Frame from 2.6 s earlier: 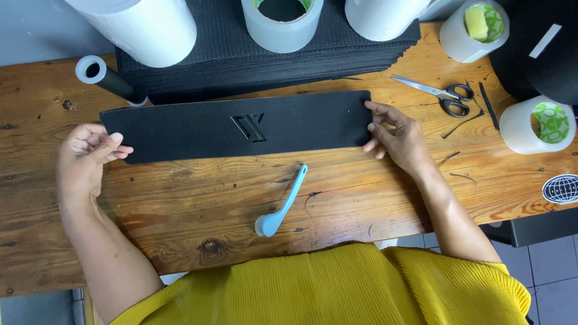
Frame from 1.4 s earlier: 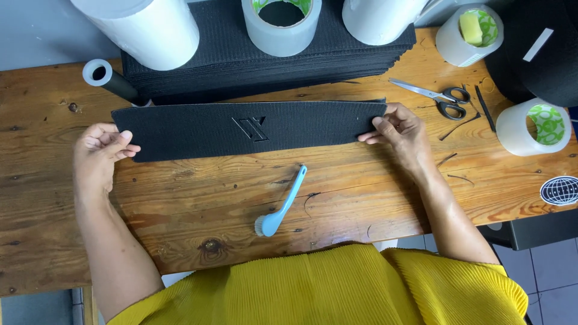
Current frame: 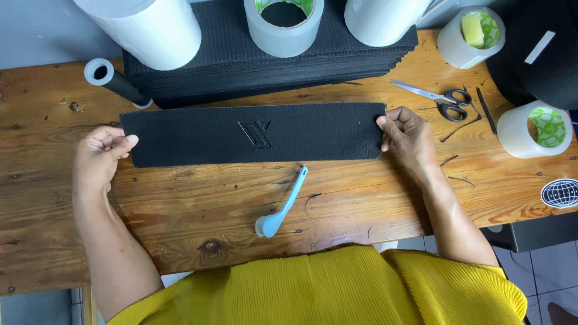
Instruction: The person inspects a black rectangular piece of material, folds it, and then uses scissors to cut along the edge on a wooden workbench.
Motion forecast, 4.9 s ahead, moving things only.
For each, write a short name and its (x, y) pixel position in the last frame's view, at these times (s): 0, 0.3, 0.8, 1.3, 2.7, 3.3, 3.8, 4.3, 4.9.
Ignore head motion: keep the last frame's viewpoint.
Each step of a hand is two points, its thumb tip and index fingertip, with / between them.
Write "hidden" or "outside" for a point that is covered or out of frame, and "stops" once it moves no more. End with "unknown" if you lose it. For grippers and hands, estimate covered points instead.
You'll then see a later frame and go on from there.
black rectangular fabric strips with logo: (255, 134) (255, 133) (255, 134) (257, 132) (257, 126) (255, 127) (252, 128) (258, 127) (309, 122)
left hand: (134, 137)/(126, 135) (134, 137)/(126, 133) (134, 137)/(125, 134) (138, 134)/(130, 133) (134, 131)/(125, 132) (129, 132)/(120, 135) (128, 130)/(121, 120) (135, 127)/(130, 112) (194, 123)/(184, 128)
right hand: (379, 118)/(382, 126) (379, 118)/(383, 125) (380, 120)/(382, 123) (381, 116)/(385, 123) (384, 111)/(386, 112) (384, 114)/(385, 119) (382, 118)/(387, 123) (387, 113)/(392, 122) (428, 102)/(430, 114)

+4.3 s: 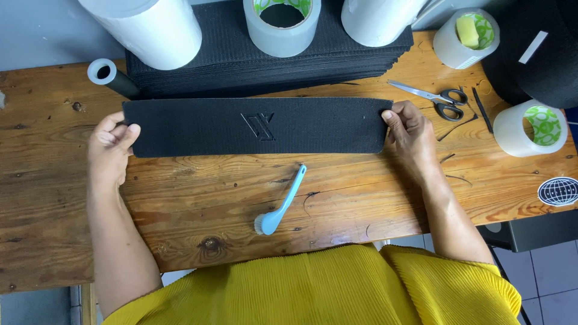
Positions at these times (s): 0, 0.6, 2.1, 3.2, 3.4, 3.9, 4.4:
black rectangular fabric strips with logo: (258, 126) (309, 121) (348, 158) (348, 140) (366, 148) (472, 271) (131, 180)
left hand: (137, 126)/(133, 112) (195, 123)/(186, 127) (253, 117)/(252, 104) (331, 95)/(341, 81) (387, 110)/(382, 61) (457, 137)/(492, 165) (248, 147)/(252, 147)
right hand: (385, 112)/(389, 121) (425, 102)/(428, 113) (268, 116)/(270, 101) (316, 105)/(320, 89) (365, 137)/(368, 104) outside/(543, 220) (326, 178)/(317, 149)

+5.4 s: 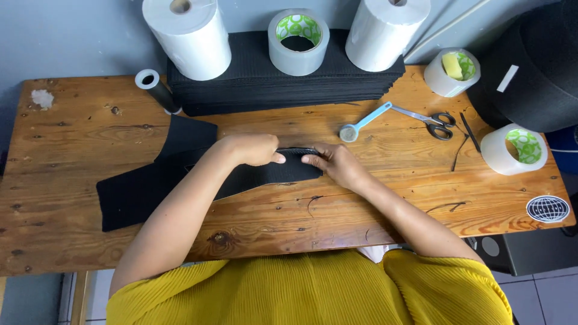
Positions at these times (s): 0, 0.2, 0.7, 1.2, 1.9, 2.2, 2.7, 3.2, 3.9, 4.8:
black rectangular fabric strips with logo: (185, 170) (185, 173) (240, 172) (252, 168) (278, 149) (279, 148) (279, 148) (280, 148) (284, 145) (286, 139)
left hand: (278, 160)/(261, 162) (279, 161)/(261, 162) (250, 165)/(239, 152) (211, 167)/(205, 158) (179, 150)/(170, 144) (177, 148)/(171, 143) (177, 148)/(171, 145) (177, 148)/(171, 144) (182, 149)/(177, 148) (183, 151)/(186, 134)
right hand: (303, 160)/(304, 155) (304, 158)/(303, 160) (338, 148)/(337, 151) (345, 149)/(341, 148) (370, 137)/(369, 142) (369, 135)/(369, 139) (370, 135)/(370, 138) (369, 133)/(370, 138) (373, 127)/(372, 127) (377, 123)/(378, 125)

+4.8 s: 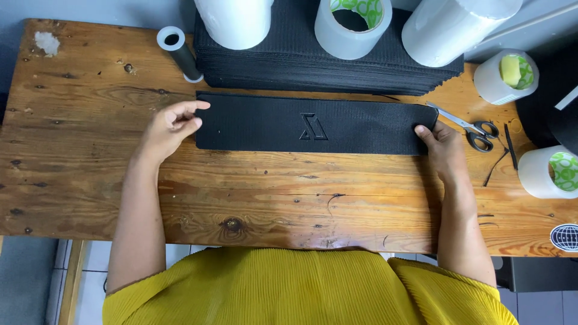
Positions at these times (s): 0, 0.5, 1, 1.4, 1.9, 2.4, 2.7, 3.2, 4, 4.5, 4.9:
black rectangular fabric strips with logo: (313, 126) (316, 124) (316, 124) (316, 126) (285, 135) (279, 136) (279, 137) (279, 137) (273, 138) (278, 122) (278, 128)
left hand: (200, 125)/(205, 106) (202, 121)/(193, 99) (200, 124)/(197, 115) (202, 128)/(200, 117) (170, 130)/(166, 122) (166, 133)/(160, 126) (165, 133)/(159, 127) (164, 134)/(159, 127) (157, 136)/(152, 127) (152, 116)/(132, 108) (161, 116)/(152, 118)
right hand: (415, 122)/(413, 124) (416, 123)/(415, 125) (416, 124)/(416, 126) (417, 124)/(418, 125) (393, 143)/(394, 150) (388, 146)/(387, 151) (389, 145)/(386, 149) (388, 146)/(391, 156) (382, 146)/(390, 156) (407, 138)/(407, 139) (396, 141)/(394, 141)

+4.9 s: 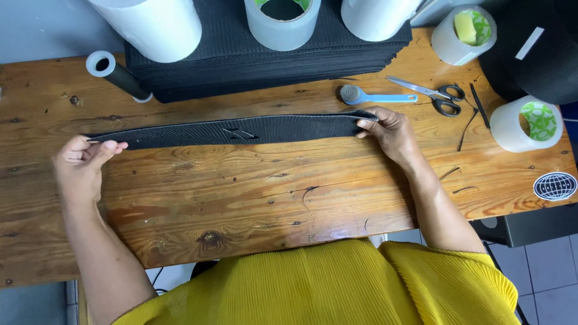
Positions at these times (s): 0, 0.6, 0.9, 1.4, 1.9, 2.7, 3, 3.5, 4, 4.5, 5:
black rectangular fabric strips with logo: (237, 132) (233, 143) (231, 152) (227, 154) (229, 154) stops
left hand: (115, 143)/(106, 146) (115, 148)/(105, 142) (118, 157)/(107, 152) (338, 111)/(326, 107) (339, 109)/(334, 115) (344, 111)/(344, 114) (343, 111)/(342, 113) (345, 115)/(338, 111) (346, 118)/(337, 115) (348, 119)/(337, 120) (345, 114)/(335, 115)
right hand: (359, 122)/(357, 122) (353, 133)/(366, 143) (346, 141)/(343, 122) (342, 144)/(347, 112) (342, 142)/(349, 108) (342, 140)/(350, 110) (345, 141)/(346, 121) (345, 152)/(348, 156) (349, 158)/(352, 164) stops

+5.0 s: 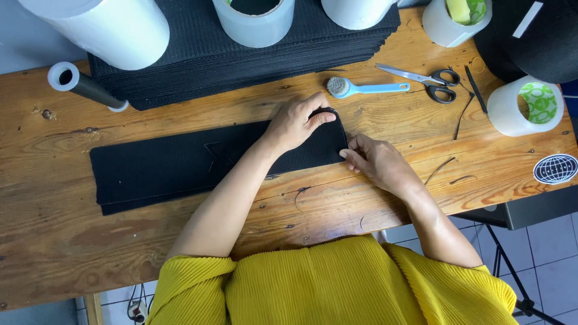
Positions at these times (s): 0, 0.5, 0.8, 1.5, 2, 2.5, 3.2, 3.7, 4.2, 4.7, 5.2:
left hand: (335, 111)/(325, 112) (336, 107)/(326, 113) (337, 113)/(326, 112) (337, 130)/(325, 112) (331, 123)/(318, 107) (329, 122)/(315, 111) (334, 129)/(323, 116) (331, 132)/(321, 112) (326, 133)/(318, 115) (322, 139)/(318, 116) (323, 140)/(319, 118)
right hand: (341, 155)/(348, 159) (343, 153)/(348, 158) (343, 153)/(347, 158) (343, 156)/(344, 157) (338, 151)/(340, 153) (332, 152)/(338, 152) (331, 150)/(328, 144) (332, 150)/(338, 145) (337, 153)/(343, 140) (334, 156)/(338, 146) (335, 159)/(339, 146)

